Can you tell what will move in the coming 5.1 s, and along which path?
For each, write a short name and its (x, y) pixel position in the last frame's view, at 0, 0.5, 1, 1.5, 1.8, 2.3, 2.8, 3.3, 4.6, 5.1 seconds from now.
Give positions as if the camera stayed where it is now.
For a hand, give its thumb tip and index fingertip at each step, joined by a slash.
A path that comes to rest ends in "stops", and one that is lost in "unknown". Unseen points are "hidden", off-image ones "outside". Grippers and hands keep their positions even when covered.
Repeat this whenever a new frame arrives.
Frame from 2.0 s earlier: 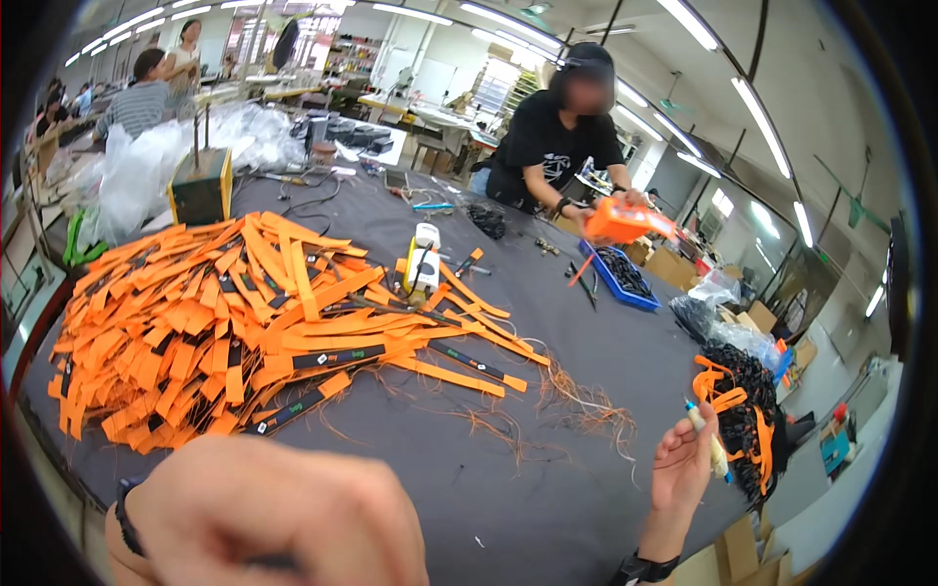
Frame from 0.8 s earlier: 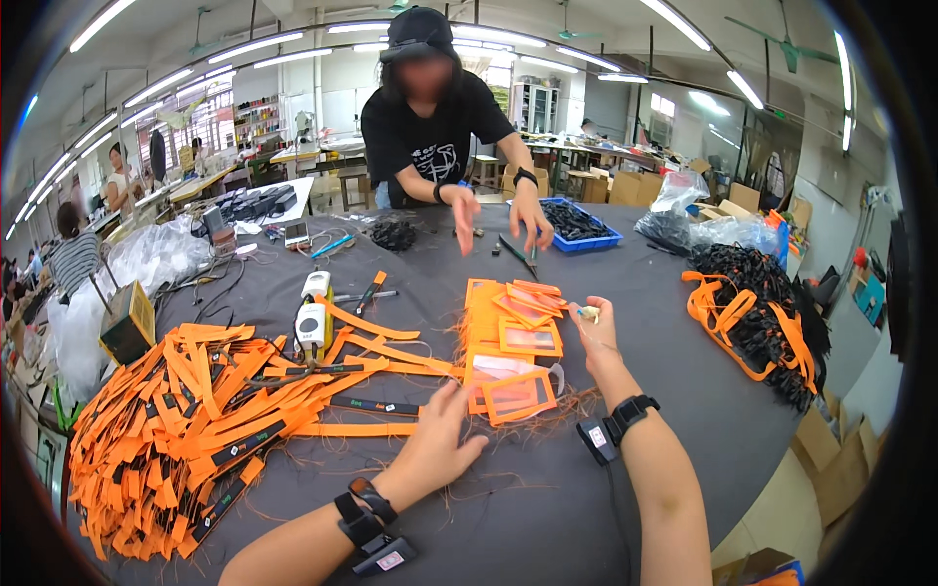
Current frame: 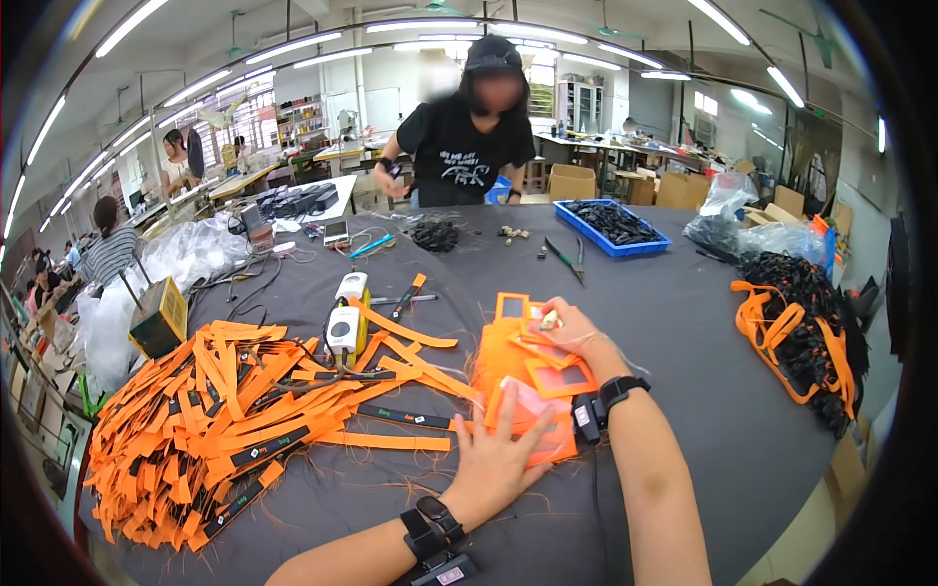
tape-wrapped blue soldering pen: (548, 321) (465, 385) (739, 362) (517, 548) (538, 543) (538, 567) outside outside outside outside
stack of orange card holders: (525, 378) (434, 451) (409, 476) stops
orange card holder with clear window: hidden hidden hidden hidden (411, 538) (289, 486) (253, 535) outside outside outside
translucent white strip: (525, 398) (411, 479) (382, 514) (382, 514) (397, 557) (325, 500) (229, 517) (220, 547) (195, 551) (195, 551)
left hand: (540, 469)/(548, 411) (434, 547)/(439, 497) (354, 580)/(348, 519) (384, 552)/(373, 529) (384, 548)/(365, 536) (259, 500)/(267, 477) (264, 572)/(280, 563) (258, 562)/(270, 559) outside outside
right hand: (524, 327)/(542, 312) (443, 390)/(464, 367) (731, 327)/(682, 292) (523, 530)/(466, 532) (530, 526)/(487, 525) (500, 555)/(491, 510) outside/(363, 572) outside/(343, 564) outside outside

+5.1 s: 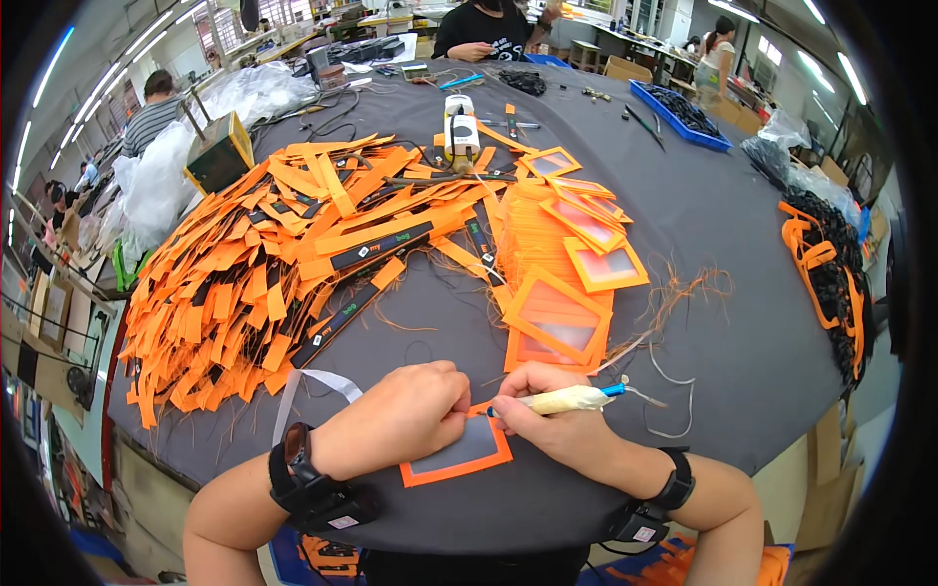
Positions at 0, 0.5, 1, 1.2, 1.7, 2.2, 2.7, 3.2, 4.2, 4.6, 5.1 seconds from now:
tape-wrapped blue soldering pen: (560, 400) (557, 402) (556, 404) (556, 405) (548, 406) (544, 408) (546, 411) (544, 412) (597, 375) (601, 403) (594, 411)
right hand: (495, 405)/(504, 408) (495, 409)/(501, 409) (493, 408)/(501, 408) (492, 407)/(503, 408) (490, 415)/(498, 414) (485, 416)/(497, 414) (485, 418)/(496, 414) (485, 419)/(495, 415) (531, 392)/(536, 404) (538, 424)/(544, 427) (535, 430)/(543, 433)

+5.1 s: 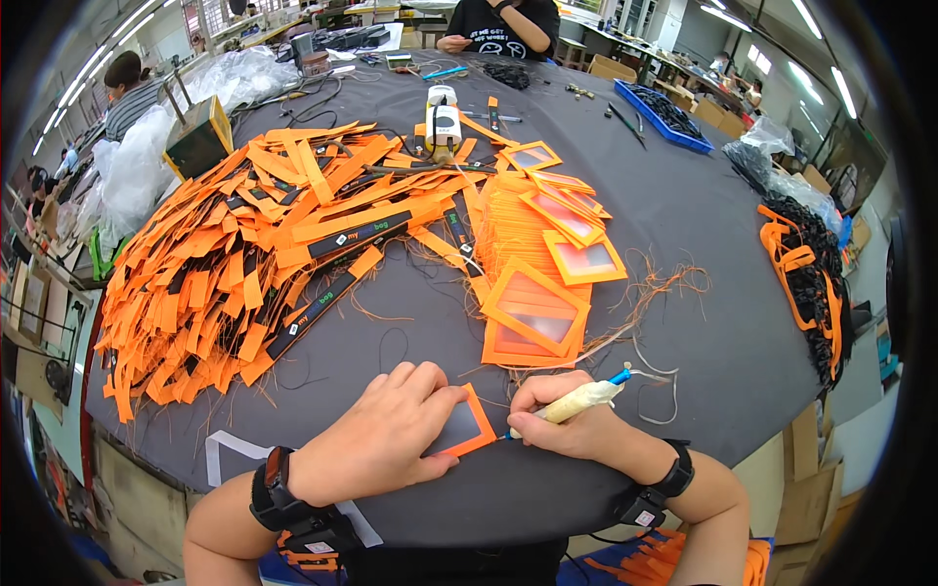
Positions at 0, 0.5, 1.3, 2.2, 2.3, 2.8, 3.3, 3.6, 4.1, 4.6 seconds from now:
tape-wrapped blue soldering pen: (572, 403) (573, 402) (571, 404) (568, 411) (559, 415) (581, 355) (592, 410) (586, 375) (598, 391) (563, 360)
orange card holder with clear window: (446, 429) (447, 429) (447, 428) (436, 437) (449, 432) (460, 353) (458, 414) (464, 402) (440, 408) (423, 414)
right hand: (513, 421)/(520, 424) (515, 419)/(521, 421) (512, 426)/(517, 424) (511, 410)/(523, 382) (500, 413)/(515, 378) (514, 336)/(539, 304) (516, 416)/(551, 358) (544, 350)/(545, 322) (552, 361)/(527, 329) (490, 385)/(492, 387)

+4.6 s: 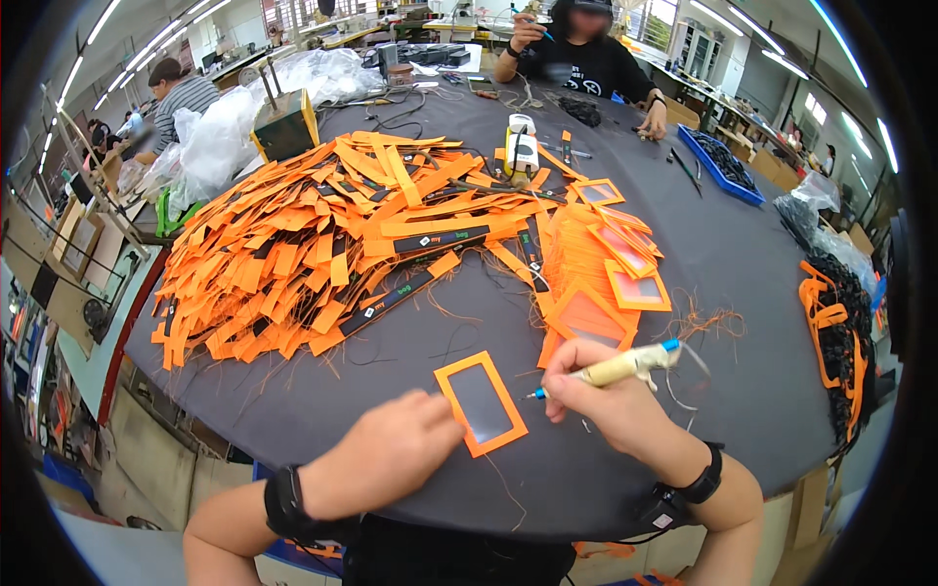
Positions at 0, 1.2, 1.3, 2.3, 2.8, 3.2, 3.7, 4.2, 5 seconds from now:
tape-wrapped blue soldering pen: (613, 368) (540, 407) (540, 408) (540, 408) (542, 407) (540, 406) (540, 406) (612, 352) (733, 335)
orange card holder with clear window: (481, 403) (474, 405) (475, 406) (475, 405) (475, 405) (474, 406) (475, 406) (404, 301) (404, 301)
left hand: (447, 442)/(459, 430) (457, 454)/(463, 446) (457, 454)/(462, 446) (459, 450)/(463, 444) (457, 451)/(460, 445) (457, 450)/(457, 443) (453, 446)/(455, 441) (351, 413)/(346, 370) (507, 340)/(518, 300)
right hand: (548, 381)/(548, 385) (488, 434)/(502, 436) (488, 436)/(501, 438) (486, 433)/(498, 436) (486, 432)/(505, 436) (485, 433)/(503, 436) (486, 433)/(497, 434) (557, 353)/(557, 367) (714, 310)/(705, 328)

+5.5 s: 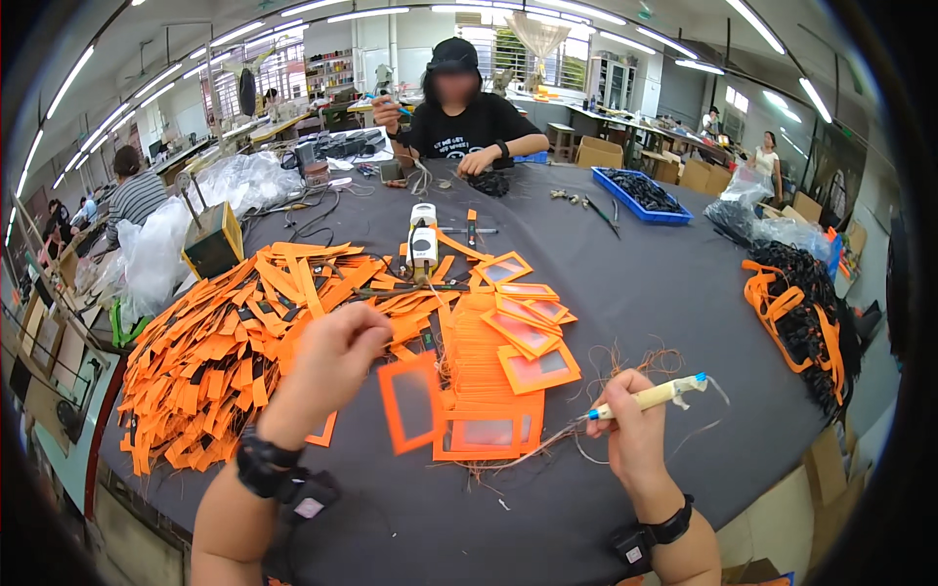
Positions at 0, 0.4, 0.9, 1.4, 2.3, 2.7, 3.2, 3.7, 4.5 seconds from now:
tape-wrapped blue soldering pen: (649, 397) (628, 411) (530, 429) (472, 526) (506, 477) (502, 486) (502, 491) stops
orange card holder with clear window: (412, 403) (388, 464) (392, 536) (390, 541) (459, 524) stops
left hand: (381, 334)/(385, 330) (400, 473)/(389, 417) (406, 542)/(383, 492) (397, 497)/(400, 486) (417, 502)/(410, 494) stops
right hand: (610, 385)/(610, 397) (585, 400)/(586, 410) (479, 426)/(482, 435) (428, 568)/(436, 568) (448, 487)/(460, 489) (442, 498)/(458, 497) stops

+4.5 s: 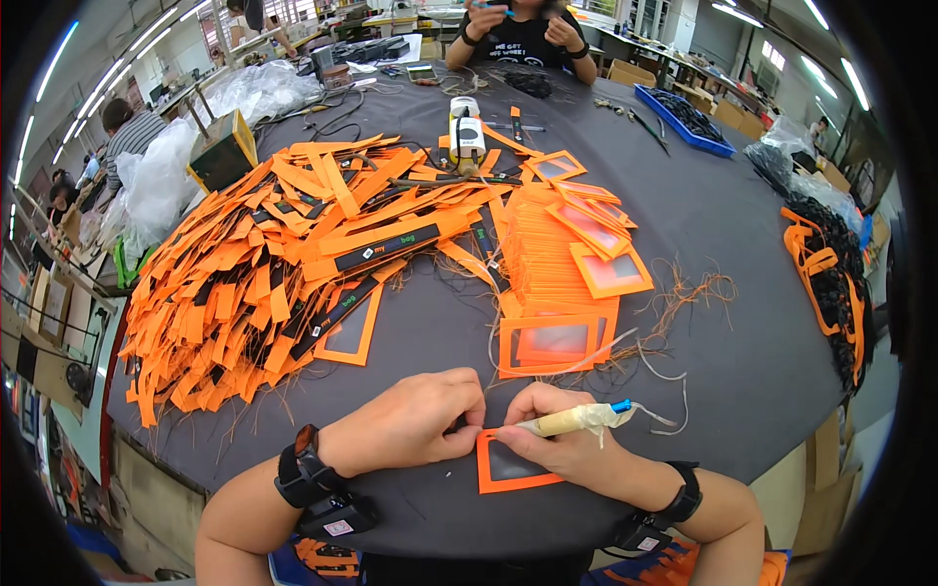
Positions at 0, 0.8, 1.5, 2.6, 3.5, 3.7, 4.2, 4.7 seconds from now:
tape-wrapped blue soldering pen: (569, 420) (667, 346) (628, 367) (622, 370) (622, 371) (622, 371) (618, 397) (562, 443)
orange card holder with clear window: (522, 460) (533, 453) (487, 436) stops
left hand: (473, 431)/(468, 422) (482, 489)/(501, 453) (450, 421)/(461, 412) (449, 424)/(465, 413) (449, 424)/(464, 413) (450, 425)/(465, 413) (459, 420)/(466, 409) (465, 417)/(469, 404)
right hand: (500, 434)/(519, 428) (640, 325)/(628, 342) (575, 362)/(576, 374) (567, 368)/(571, 381) (564, 373)/(572, 384) (565, 374)/(571, 383) (550, 406)/(558, 410) (502, 458)/(509, 446)

